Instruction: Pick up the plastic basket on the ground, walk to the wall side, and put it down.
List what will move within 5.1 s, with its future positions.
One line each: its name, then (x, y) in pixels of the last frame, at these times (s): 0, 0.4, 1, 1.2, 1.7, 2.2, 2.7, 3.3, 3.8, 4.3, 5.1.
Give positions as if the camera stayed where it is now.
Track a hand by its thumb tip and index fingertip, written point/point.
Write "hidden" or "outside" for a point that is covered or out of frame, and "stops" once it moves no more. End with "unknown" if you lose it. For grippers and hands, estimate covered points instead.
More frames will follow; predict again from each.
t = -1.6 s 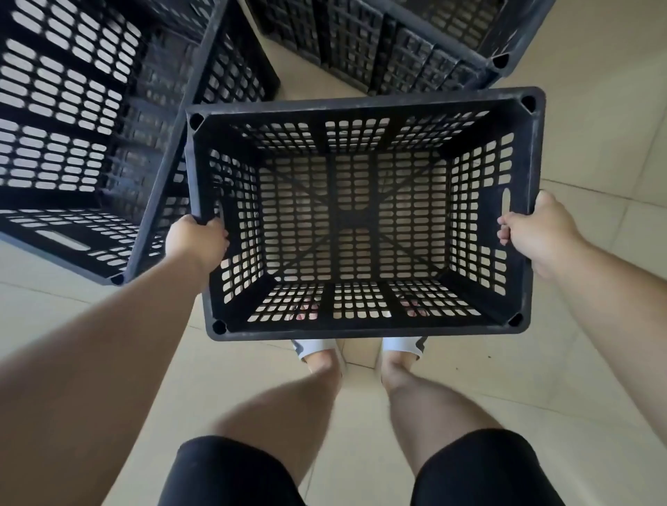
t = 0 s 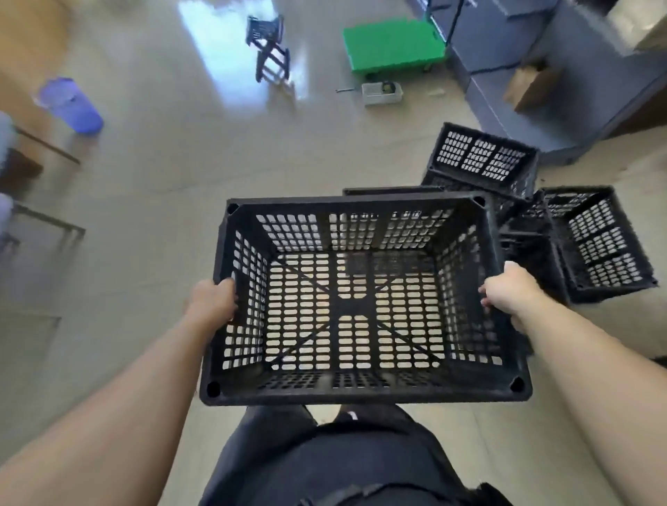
black plastic basket: (360, 300) (184, 391) outside outside outside outside outside outside outside outside outside
left hand: (229, 283)/(236, 298) (6, 481)/(25, 488) outside outside outside outside outside outside outside outside outside

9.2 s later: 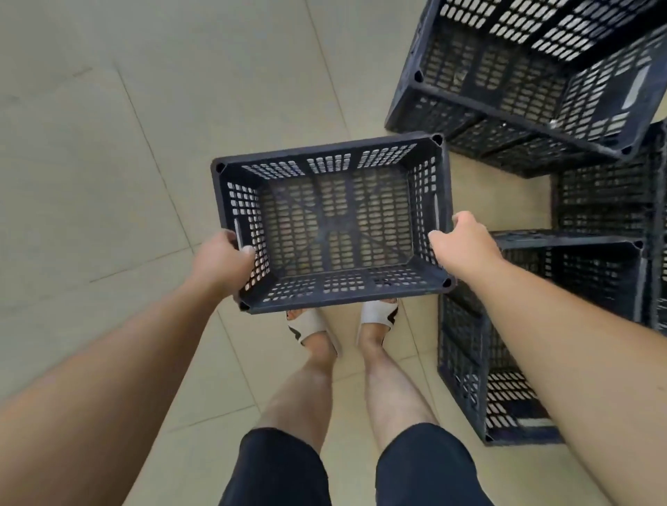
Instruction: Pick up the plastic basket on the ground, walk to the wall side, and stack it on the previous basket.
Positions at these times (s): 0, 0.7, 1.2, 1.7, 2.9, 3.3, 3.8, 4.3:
black plastic basket: (333, 222) (336, 223) (330, 274) (326, 406) outside outside outside outside
left hand: (249, 246)/(237, 239) (234, 231)/(238, 233) (136, 289)/(151, 299) outside outside outside outside outside
right hand: (435, 230)/(456, 217) (441, 210)/(441, 207) (519, 227)/(518, 222) outside unknown

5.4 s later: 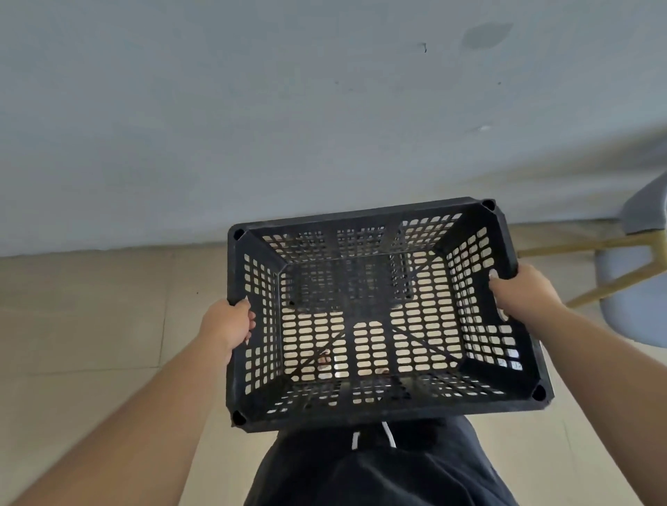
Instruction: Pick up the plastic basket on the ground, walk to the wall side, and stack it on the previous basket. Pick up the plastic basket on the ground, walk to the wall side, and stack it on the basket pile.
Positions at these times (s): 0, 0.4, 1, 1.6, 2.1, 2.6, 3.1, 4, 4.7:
black plastic basket: (379, 315) (369, 268) (358, 237) (350, 234) (349, 231) (356, 230) (356, 230) (356, 230) hidden
left hand: (245, 299)/(250, 308) (258, 259)/(262, 268) (279, 238)/(282, 246) (277, 234)/(279, 242) (277, 228)/(275, 234) (282, 232)/(269, 224) (362, 227)/(362, 212) (520, 385)/(540, 356) outside
right hand: (491, 274)/(496, 280) (457, 242)/(464, 249) (430, 220)/(434, 228) (421, 222)/(431, 227) (421, 220)/(427, 227) (409, 228)/(425, 217) (413, 236)/(426, 223) (570, 500)/outside outside

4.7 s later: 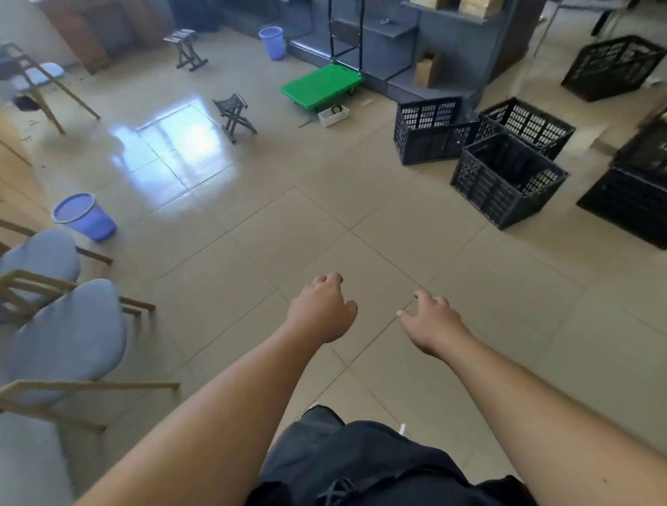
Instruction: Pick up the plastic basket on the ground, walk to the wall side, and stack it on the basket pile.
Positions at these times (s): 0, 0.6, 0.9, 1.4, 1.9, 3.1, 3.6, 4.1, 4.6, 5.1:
black plastic basket: (508, 179) (508, 179) (508, 179) (508, 179) (508, 179) (508, 179) (507, 179) (509, 174) (533, 133) (537, 109)
left hand: (351, 298)/(338, 277) (417, 165)/(412, 159) (454, 140)/(450, 137) (486, 87)/(477, 87) (492, 62)/(488, 65) (502, 115)/(498, 119) (493, 141)/(484, 145) (496, 135)/(493, 137) (536, 81)/(525, 87) (567, 51)/(549, 65)
right hand: (400, 310)/(419, 294) (470, 183)/(489, 185) (511, 159)/(527, 166) (543, 103)/(552, 110) (543, 78)/(552, 89) (558, 145)/(563, 156) (546, 185)/(550, 192) (553, 181)/(551, 187) (579, 138)/(576, 143) (572, 103)/(568, 113)

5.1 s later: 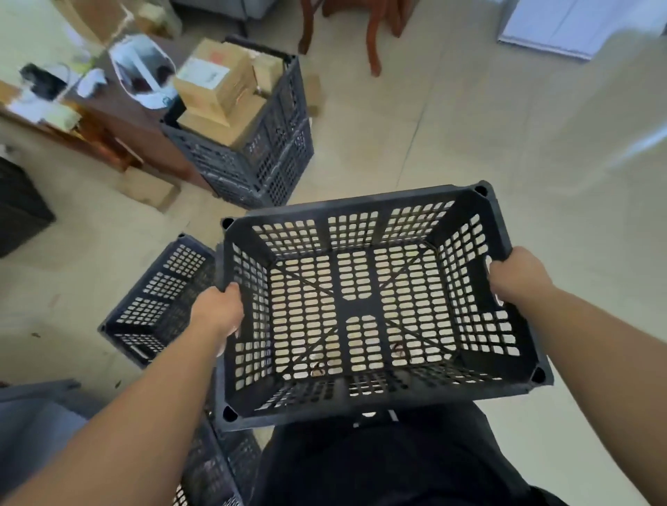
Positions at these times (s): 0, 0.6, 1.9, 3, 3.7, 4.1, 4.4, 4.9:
black plastic basket: (373, 307) (582, 311) outside outside outside outside outside outside
left hand: (231, 283)/(232, 306) (488, 217)/(478, 240) outside outside outside outside outside outside
right hand: (496, 265)/(504, 265) outside outside outside outside outside outside outside

